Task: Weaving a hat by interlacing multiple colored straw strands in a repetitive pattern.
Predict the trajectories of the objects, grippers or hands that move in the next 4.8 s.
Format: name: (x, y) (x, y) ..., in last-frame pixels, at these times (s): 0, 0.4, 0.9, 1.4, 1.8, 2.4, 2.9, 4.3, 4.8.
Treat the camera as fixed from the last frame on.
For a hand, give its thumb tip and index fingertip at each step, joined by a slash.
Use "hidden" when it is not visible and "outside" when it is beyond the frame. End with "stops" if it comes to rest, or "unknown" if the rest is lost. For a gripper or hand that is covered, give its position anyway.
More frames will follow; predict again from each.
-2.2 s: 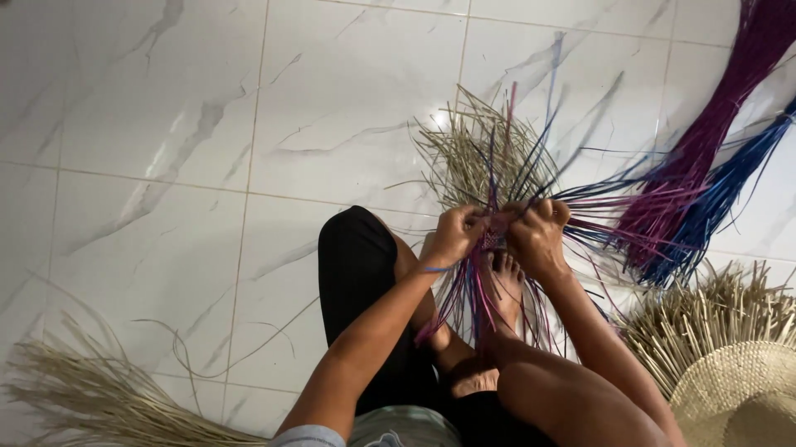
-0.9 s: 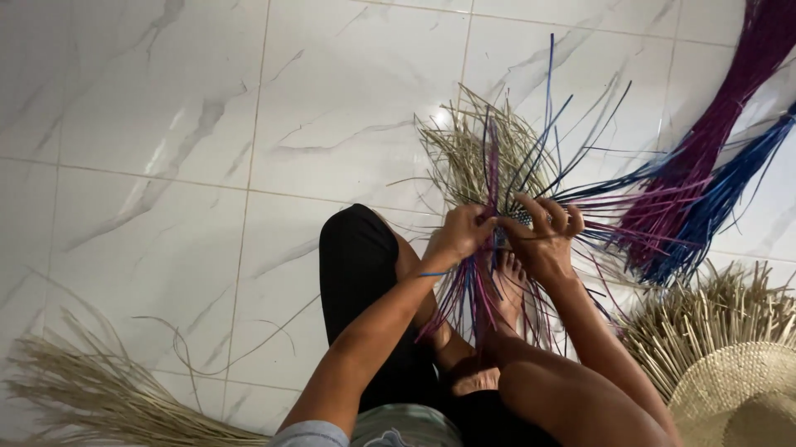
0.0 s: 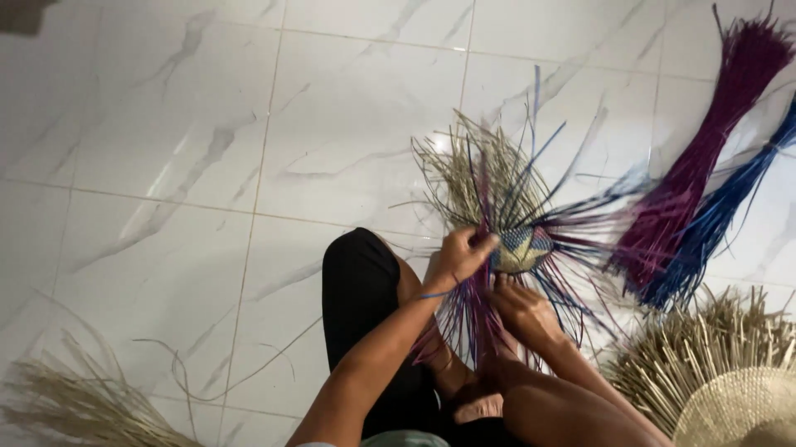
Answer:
partly woven multicolored straw hat: (512, 246) (508, 240) (502, 239) (514, 244) (501, 235) (495, 239) stops
left hand: (499, 240)/(488, 249) (496, 246)/(486, 240) (501, 241)/(490, 230) (486, 247)/(481, 248) (474, 242)/(466, 238) (475, 237)/(473, 233) (472, 234)/(473, 233) (482, 236)/(484, 232) (487, 238)/(487, 234)
right hand: (496, 293)/(489, 294) (508, 258)/(506, 250) (495, 249)/(498, 243) (444, 267)/(437, 265) (493, 251)/(485, 239) (479, 238)/(497, 233) (484, 247)/(484, 245) (489, 231)/(498, 227) (491, 231)/(500, 229)

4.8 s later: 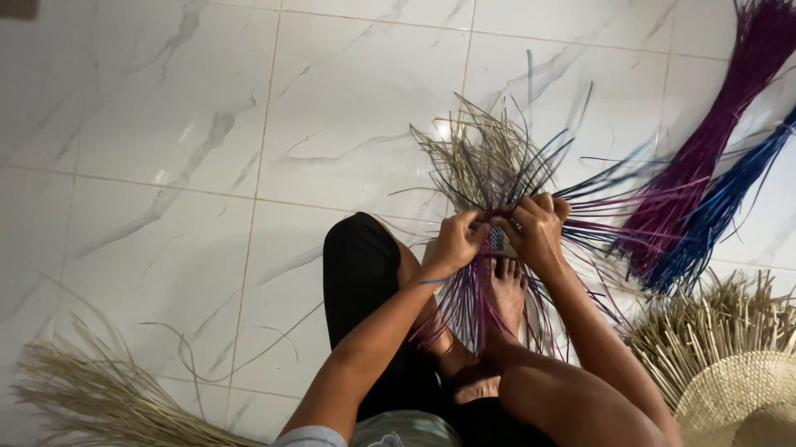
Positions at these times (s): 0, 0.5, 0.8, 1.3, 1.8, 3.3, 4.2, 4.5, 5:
right hand: (494, 220)/(503, 217) (499, 236)/(497, 239) (495, 217)/(499, 214) (501, 235)/(496, 234) (493, 219)/(505, 215) (499, 213)/(499, 206) (498, 221)/(506, 212) (499, 221)/(507, 219) (498, 229)/(508, 227)

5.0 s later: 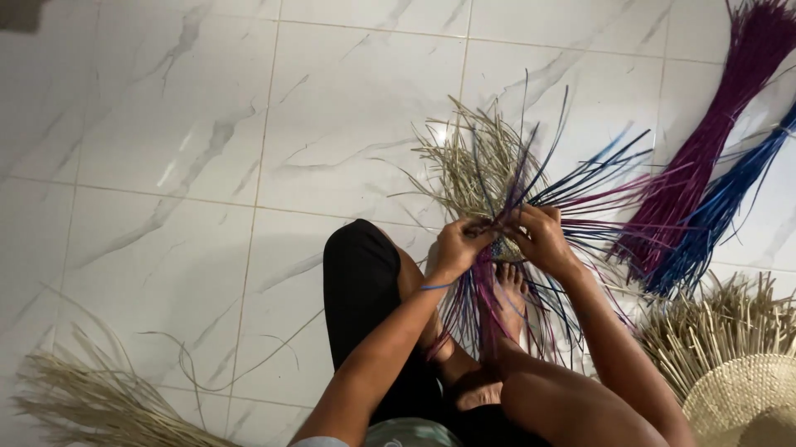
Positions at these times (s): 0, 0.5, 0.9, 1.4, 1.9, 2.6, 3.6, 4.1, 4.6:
partly woven multicolored straw hat: (502, 233) (510, 235) (531, 239) (527, 232) (520, 228) (509, 233) stops
left hand: (497, 235)/(491, 227) (499, 230)/(492, 240) (507, 244)/(499, 236) (501, 239)/(487, 238) (480, 231)/(479, 224) (484, 227)/(480, 223) (491, 227)/(482, 215) (492, 225)/(493, 223) (498, 228)/(495, 224)
right hand: (499, 235)/(509, 232) (500, 243)/(499, 239) (448, 263)/(448, 269) (501, 249)/(493, 237) (501, 245)/(501, 244) (507, 232)/(500, 224) (496, 222)/(507, 220) (490, 224)/(505, 218) (504, 222)/(512, 227)

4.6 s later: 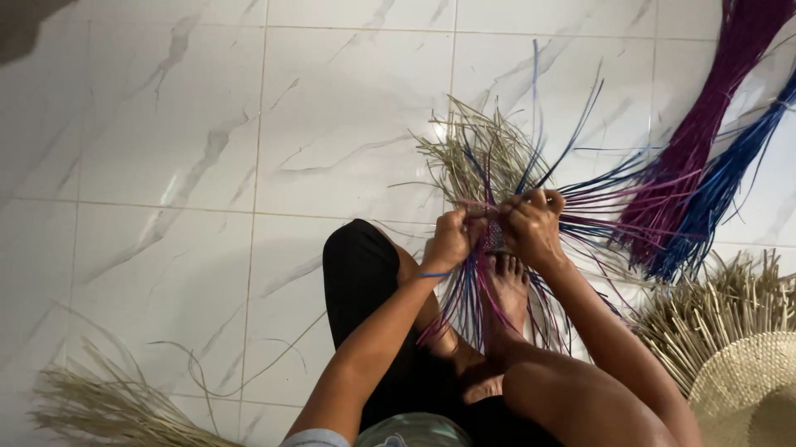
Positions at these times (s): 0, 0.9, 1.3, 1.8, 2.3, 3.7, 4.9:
partly woven multicolored straw hat: (499, 227) (497, 226) (499, 227) (503, 223) (505, 225) (517, 220) (526, 204)
left hand: (490, 221)/(488, 217) (486, 218)/(485, 217) (491, 222)/(490, 218) (486, 222)/(483, 226) (490, 225)/(484, 227) (501, 222)/(492, 224) (512, 187)/(492, 202)
right hand: (495, 215)/(504, 219) (494, 219)/(501, 221) (497, 213)/(499, 218) (501, 230)/(496, 229) (493, 220)/(495, 211) (506, 249)/(496, 229) (465, 256)/(533, 195)

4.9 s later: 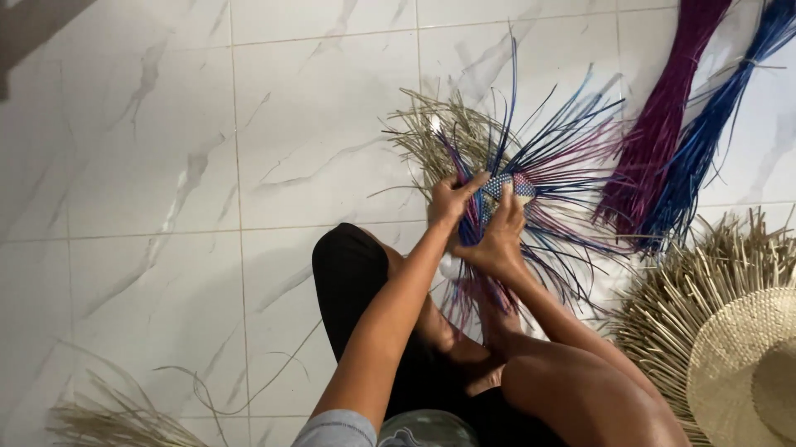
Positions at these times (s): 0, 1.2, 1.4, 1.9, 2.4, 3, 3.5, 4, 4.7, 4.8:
partly woven multicolored straw hat: (502, 194) (505, 188) (508, 185) (506, 186) (517, 204) (509, 209) stops
left hand: (487, 178)/(469, 195) (458, 186)/(459, 220) (465, 180)/(460, 199) (449, 181)/(491, 244) (481, 118)/(498, 146) (478, 212)/(476, 215) (463, 216)/(463, 222) (462, 218)/(472, 228) (470, 220)/(473, 216) (469, 219)/(473, 216)
right hand: (448, 251)/(507, 184) (493, 255)/(512, 199) (504, 234)/(530, 190) (524, 236)/(536, 192) (521, 252)/(542, 211) (511, 261)/(524, 233) (517, 303)/(512, 266) (485, 242)/(496, 265) (483, 247)/(495, 252) (483, 248)/(495, 253)

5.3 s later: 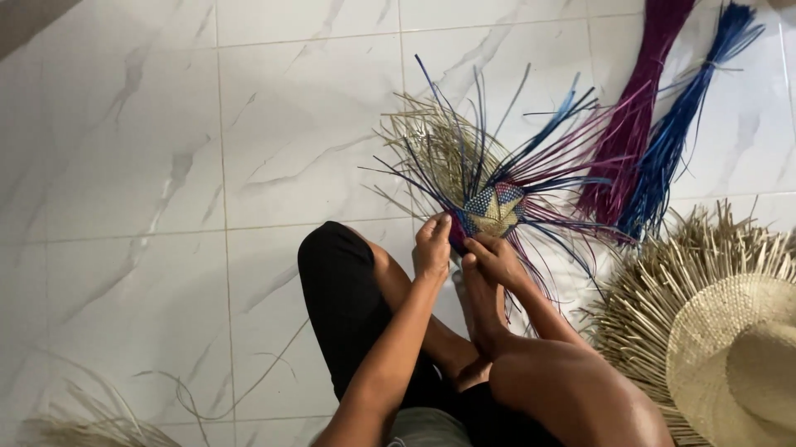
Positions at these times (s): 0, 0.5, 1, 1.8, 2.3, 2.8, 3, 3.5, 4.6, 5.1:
left hand: (449, 213)/(451, 215) (444, 213)/(443, 213) (443, 219)/(442, 217) (430, 214)/(427, 210) (436, 211)/(435, 209) (445, 206)/(446, 206) (446, 210)/(450, 210) (464, 216)/(469, 213) (479, 234)/(469, 231) (472, 229)/(468, 237)
right hand: (466, 245)/(469, 256) (468, 246)/(462, 249) (469, 245)/(462, 246) (479, 246)/(469, 249) (475, 250)/(468, 245) (471, 249)/(467, 246) (470, 250)/(468, 246) (468, 240)/(476, 245) (489, 265)/(492, 258) (482, 229)/(482, 225)

